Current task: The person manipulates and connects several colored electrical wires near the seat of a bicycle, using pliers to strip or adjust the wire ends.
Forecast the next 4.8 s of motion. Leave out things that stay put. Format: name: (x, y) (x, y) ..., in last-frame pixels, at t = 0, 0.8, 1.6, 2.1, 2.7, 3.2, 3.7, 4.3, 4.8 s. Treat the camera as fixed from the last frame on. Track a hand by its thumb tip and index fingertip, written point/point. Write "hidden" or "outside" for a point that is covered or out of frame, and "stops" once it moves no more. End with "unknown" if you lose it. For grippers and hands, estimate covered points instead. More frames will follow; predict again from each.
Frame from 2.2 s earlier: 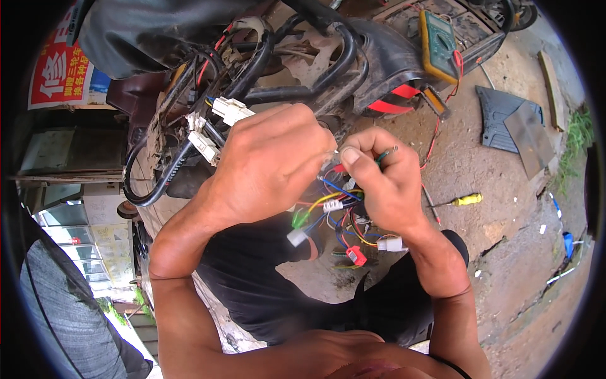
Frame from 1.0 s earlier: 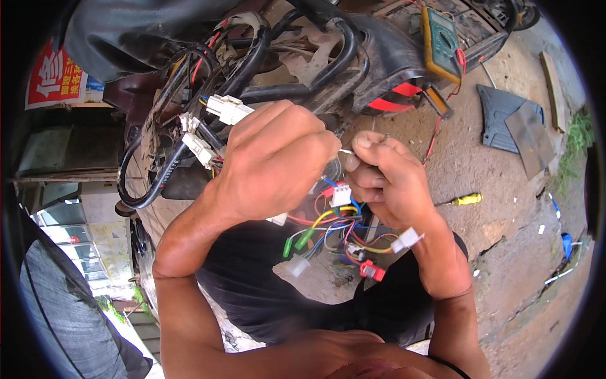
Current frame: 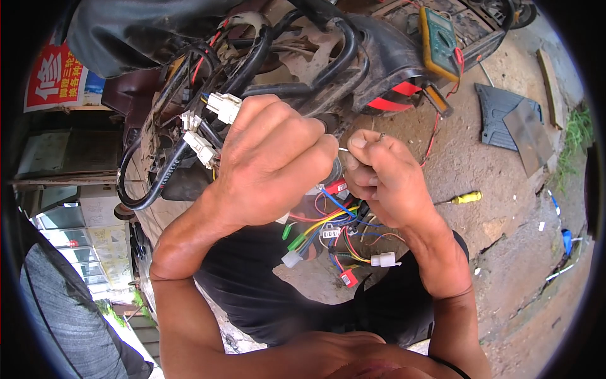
bundle of colored wires with connectors: (341, 226) (346, 208) (353, 197) (343, 196) (337, 206) (336, 210) (354, 194) stops
teal wire with white connector: (224, 107) (220, 102) (219, 98) (221, 97) (225, 102) (226, 105) (220, 100) (272, 183) (292, 142)
left hand: (313, 151)/(328, 140) (302, 143)/(313, 130) (305, 134)/(319, 121) (306, 130)/(318, 116) (311, 157)/(338, 133) (308, 162)/(326, 145) (306, 143)/(322, 121) (278, 184)/(283, 150) (274, 152)/(279, 133)
right hand: (353, 144)/(353, 160) (355, 136)/(357, 156) (371, 132)/(364, 145) (357, 150)/(337, 130) (336, 162)/(326, 150) (333, 165)/(327, 161) (354, 147)/(352, 145) (365, 147)/(366, 147) (363, 151)/(364, 151)

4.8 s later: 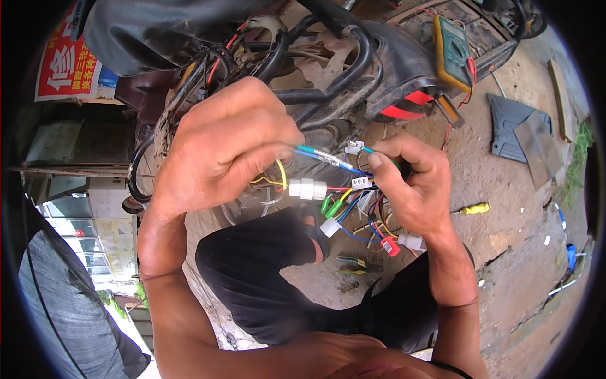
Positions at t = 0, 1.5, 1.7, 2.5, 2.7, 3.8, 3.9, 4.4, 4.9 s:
bundle of colored wires with connectors: (362, 203) (360, 199) (360, 199) (351, 204) (351, 206) (349, 208) (349, 208) (348, 210) (348, 205)
teal wire with white connector: (303, 149) (315, 141) (317, 142) (318, 151) (320, 153) (228, 112) (229, 111) stops
left hand: (285, 157)/(291, 140) (282, 142)/(299, 131) (286, 143)/(298, 132) (296, 155)/(300, 143) (297, 157)/(302, 145) (306, 163)/(312, 151) (307, 161)/(311, 152) (310, 167)/(316, 157) (314, 160)/(314, 153)
right hand: (372, 160)/(373, 160) (370, 160)/(372, 156) (368, 162)/(370, 158) (355, 165)/(355, 158) (354, 167)/(355, 158) (352, 171)/(350, 159) (351, 168)/(349, 156) (352, 164)/(349, 158) (352, 163)/(368, 154)

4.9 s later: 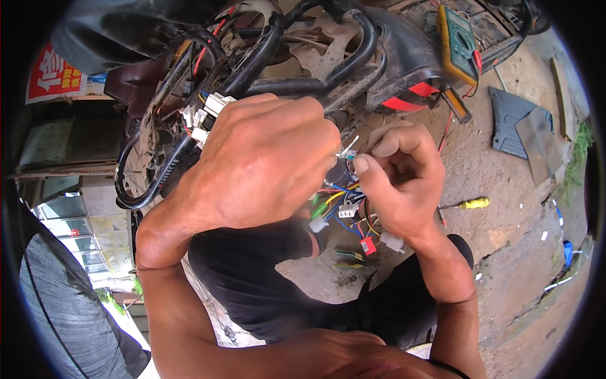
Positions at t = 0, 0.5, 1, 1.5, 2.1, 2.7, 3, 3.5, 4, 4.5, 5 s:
bundle of colored wires with connectors: (350, 208) (349, 211) (353, 213) (360, 219) (354, 211) (350, 208) (353, 209) (346, 218) (343, 217) (347, 221) (348, 214)
teal wire with white connector: (220, 106) (222, 106) (224, 108) (226, 109) stops
left hand: (313, 160)/(313, 152) (310, 164)/(321, 153) (309, 165)/(323, 153) (314, 171)/(328, 157) (321, 164)/(329, 153) (319, 164)/(326, 154) (327, 158)/(331, 148) (316, 166)/(327, 159) (321, 169)/(323, 163) (313, 175)/(324, 164) (316, 173)/(322, 165)
right hand: (354, 161)/(372, 151) (341, 165)/(345, 154) (340, 164)/(340, 168) (342, 172)/(339, 180) (345, 169)/(354, 160) (346, 170)/(363, 157) (353, 162)/(365, 151) (345, 171)/(344, 178) (345, 182)/(353, 168) (345, 176)/(351, 178) (357, 168)/(353, 154)

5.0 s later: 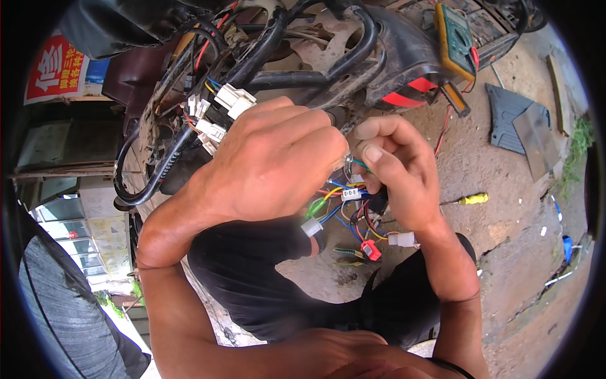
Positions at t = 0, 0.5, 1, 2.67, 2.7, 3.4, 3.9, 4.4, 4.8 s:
bundle of colored wires with connectors: (352, 205) (354, 204) (355, 209) (358, 199) (354, 201) (366, 206) (357, 212) stops
pliers with yellow-green handles: (351, 258) (351, 258) (351, 258) (362, 252) (361, 252) (276, 243) (295, 212) (300, 202) (299, 199)
left hand: (319, 163)/(326, 154) (322, 160)/(331, 149) (321, 163)/(344, 143) (354, 262)/(352, 259) (354, 261)/(352, 259) (288, 287)/(292, 271) (299, 244)/(297, 224) (300, 227)/(288, 214) (296, 224)/(282, 199)
right hand: (360, 158)/(355, 144) (347, 166)/(355, 156) (352, 156)/(352, 166) (352, 155)/(353, 156) (348, 157)/(350, 157) (354, 160)/(357, 158) (351, 168)/(359, 161) stops

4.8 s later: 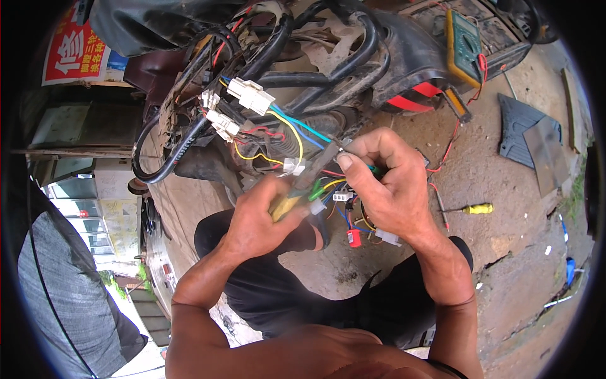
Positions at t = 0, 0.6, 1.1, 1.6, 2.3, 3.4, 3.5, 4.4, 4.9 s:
bundle of colored wires with connectors: (345, 201) (340, 201) (341, 200) (343, 201) (345, 195) (354, 198) (349, 200) (333, 196) (327, 202)
teal wire with white connector: (251, 96) (249, 97) (251, 96) (252, 96) (253, 95) (259, 90) (254, 93) (265, 94) (267, 91)
pliers with yellow-green handles: (299, 189) (299, 187) (302, 184) (302, 185) (304, 181) (365, 241) (367, 238) (346, 222) (346, 222)
left hand: (297, 213)/(286, 189) (306, 207)/(298, 179) (305, 202)/(300, 179) (298, 204)/(292, 181) (304, 199)/(302, 172) (350, 245)/(353, 237) (358, 237)/(361, 233) (309, 142)/(310, 141) (320, 145)/(323, 142)
right hand: (346, 159)/(354, 159) (341, 163)/(353, 163) (342, 163)/(354, 162) (343, 162)/(353, 160) (347, 159)/(356, 156) (353, 164)/(358, 156) (350, 163)/(356, 159) (350, 175)/(359, 174) (340, 178)/(350, 176)

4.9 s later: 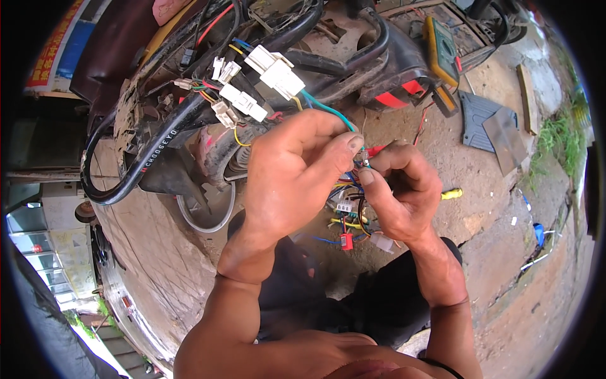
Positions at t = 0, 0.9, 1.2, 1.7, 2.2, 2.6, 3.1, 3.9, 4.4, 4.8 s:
bundle of colored wires with connectors: (348, 203) (345, 202) (345, 200) (346, 204) (348, 209) (355, 209) (361, 198) (363, 204) stops
teal wire with white connector: (276, 73) (270, 72) (269, 70) (270, 70) (272, 71) (261, 70) (263, 71) (259, 75) (262, 73) (264, 73)
pliers with yellow-green handles: (348, 225) (348, 225) (348, 225) (348, 225) (348, 225) (348, 225) (355, 229) (337, 258) (277, 224) (287, 197)
left hand: (350, 137)/(349, 134) (351, 139)/(344, 145) (347, 137)/(342, 142) (347, 140)/(341, 146) (349, 144)/(343, 150) (332, 166)/(332, 149) (353, 245)/(350, 234) (329, 271)/(332, 253) (282, 256)/(282, 233) (286, 235)/(284, 209)
right hand: (361, 174)/(373, 171) (358, 168)/(370, 167) (358, 167)/(370, 166) (357, 170)/(368, 169) (359, 174)/(370, 173) (362, 167)/(373, 166) (362, 159)/(371, 156) (368, 162)/(370, 154) (367, 162)/(371, 158) (366, 167)/(373, 164)

